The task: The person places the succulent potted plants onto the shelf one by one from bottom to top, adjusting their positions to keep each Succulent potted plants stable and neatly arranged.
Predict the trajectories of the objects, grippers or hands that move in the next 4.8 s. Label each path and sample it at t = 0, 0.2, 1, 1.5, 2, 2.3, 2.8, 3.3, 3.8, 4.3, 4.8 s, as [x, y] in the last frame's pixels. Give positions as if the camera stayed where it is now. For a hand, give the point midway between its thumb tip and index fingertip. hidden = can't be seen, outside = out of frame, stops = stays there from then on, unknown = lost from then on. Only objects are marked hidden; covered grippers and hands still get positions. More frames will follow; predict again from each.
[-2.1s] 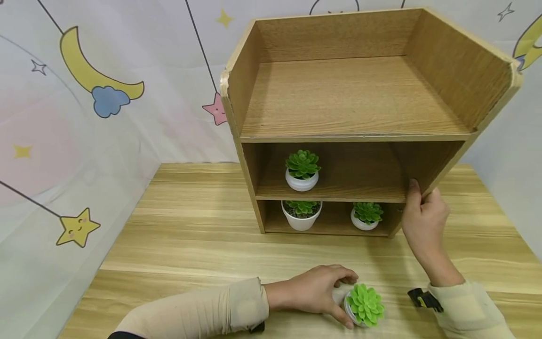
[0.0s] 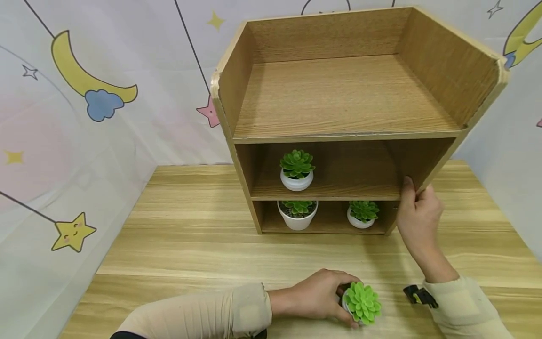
green succulent in white pot: [361, 304] [362, 305] [362, 301] [363, 295] [361, 288] [363, 287] [363, 279] [366, 274] [366, 263] [366, 255] [365, 250]
left hand: [355, 305] [355, 306] [355, 301] [357, 295] [355, 286] [357, 285] [357, 278] [359, 273] [357, 261] [358, 254] [357, 249]

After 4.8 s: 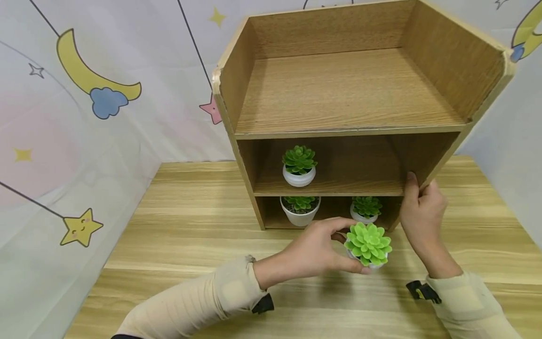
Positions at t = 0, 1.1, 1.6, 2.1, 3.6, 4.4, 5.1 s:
green succulent in white pot: [368, 246] [372, 239] [373, 231] [373, 222] [373, 197] [374, 186] [374, 178]
left hand: [359, 245] [361, 237] [363, 231] [364, 223] [365, 200] [368, 190] [367, 181]

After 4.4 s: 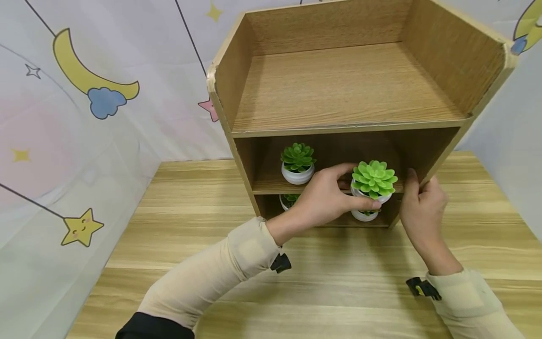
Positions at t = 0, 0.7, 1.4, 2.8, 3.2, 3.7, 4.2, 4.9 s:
green succulent in white pot: [373, 183] [373, 174] [372, 168] [379, 163] stops
left hand: [367, 187] [366, 177] [362, 170] [371, 162] stops

